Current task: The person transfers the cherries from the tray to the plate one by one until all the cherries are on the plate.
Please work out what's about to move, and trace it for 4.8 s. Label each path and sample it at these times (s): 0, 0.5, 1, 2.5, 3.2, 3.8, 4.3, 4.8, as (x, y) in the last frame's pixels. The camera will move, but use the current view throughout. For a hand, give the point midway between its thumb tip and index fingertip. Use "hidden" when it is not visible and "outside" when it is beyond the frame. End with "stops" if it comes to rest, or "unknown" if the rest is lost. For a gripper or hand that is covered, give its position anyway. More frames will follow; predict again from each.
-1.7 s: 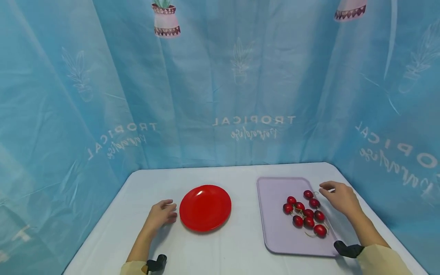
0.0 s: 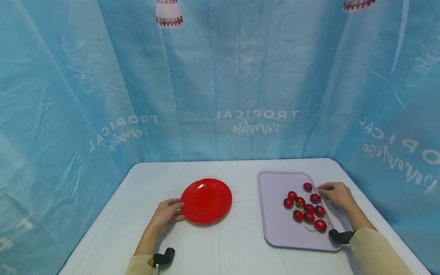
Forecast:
dark red cherry with stem: (307, 187) (309, 186) (306, 183) (268, 183) (250, 187) (235, 189) (220, 194) (211, 197)
right hand: (321, 192) (322, 192) (317, 189) (279, 185) (262, 189) (245, 190) (231, 194) (222, 197)

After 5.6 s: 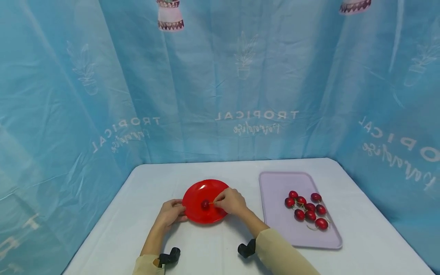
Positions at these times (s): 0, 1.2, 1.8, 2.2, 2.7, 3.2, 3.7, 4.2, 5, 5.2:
right hand: (214, 205) (228, 204) (238, 203) (250, 202) (260, 199) (273, 194) (289, 193) (302, 200) (302, 204) (301, 205)

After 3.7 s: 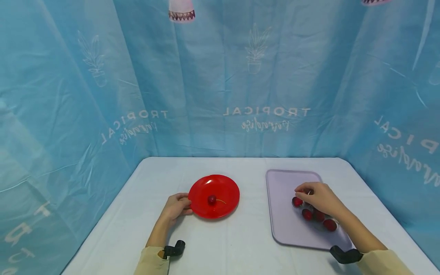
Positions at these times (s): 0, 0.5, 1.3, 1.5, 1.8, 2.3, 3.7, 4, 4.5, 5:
pair of red cherries: (297, 201) (297, 201) (297, 201) (297, 201) (297, 197) (295, 199) (270, 190) (264, 190) (257, 189) (246, 191)
right hand: (297, 193) (310, 200) (310, 205) (309, 205) (308, 202) (307, 200) (283, 189) (276, 188) (269, 188) (258, 190)

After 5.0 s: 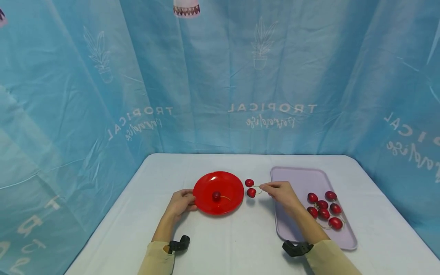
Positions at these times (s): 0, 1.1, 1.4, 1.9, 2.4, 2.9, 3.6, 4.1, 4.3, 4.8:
pair of red cherries: (250, 188) (226, 193) (221, 194) (218, 197) stops
right hand: (262, 187) (236, 190) (231, 192) (228, 197) (232, 197) (242, 196) (254, 197) (264, 197) (268, 197) (280, 195)

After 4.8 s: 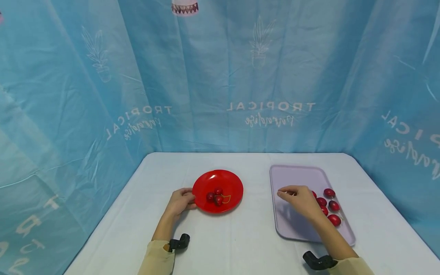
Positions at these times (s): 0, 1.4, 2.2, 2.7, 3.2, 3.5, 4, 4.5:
dark red cherry with stem: (321, 202) hidden hidden (319, 195) (308, 188) (299, 187) (285, 188) (267, 185)
right hand: (279, 193) (314, 197) (317, 201) (321, 197) (314, 192) (305, 191) (291, 192) (272, 191)

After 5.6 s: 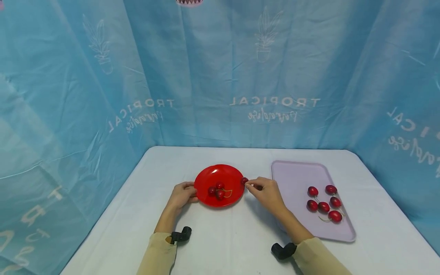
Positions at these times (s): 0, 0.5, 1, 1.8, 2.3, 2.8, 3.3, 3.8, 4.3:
dark red cherry with stem: (244, 181) (233, 184) (227, 188) stops
right hand: (248, 186) (236, 187) (228, 192) (238, 194) (246, 197) (254, 199) (267, 199) (277, 199) (284, 201)

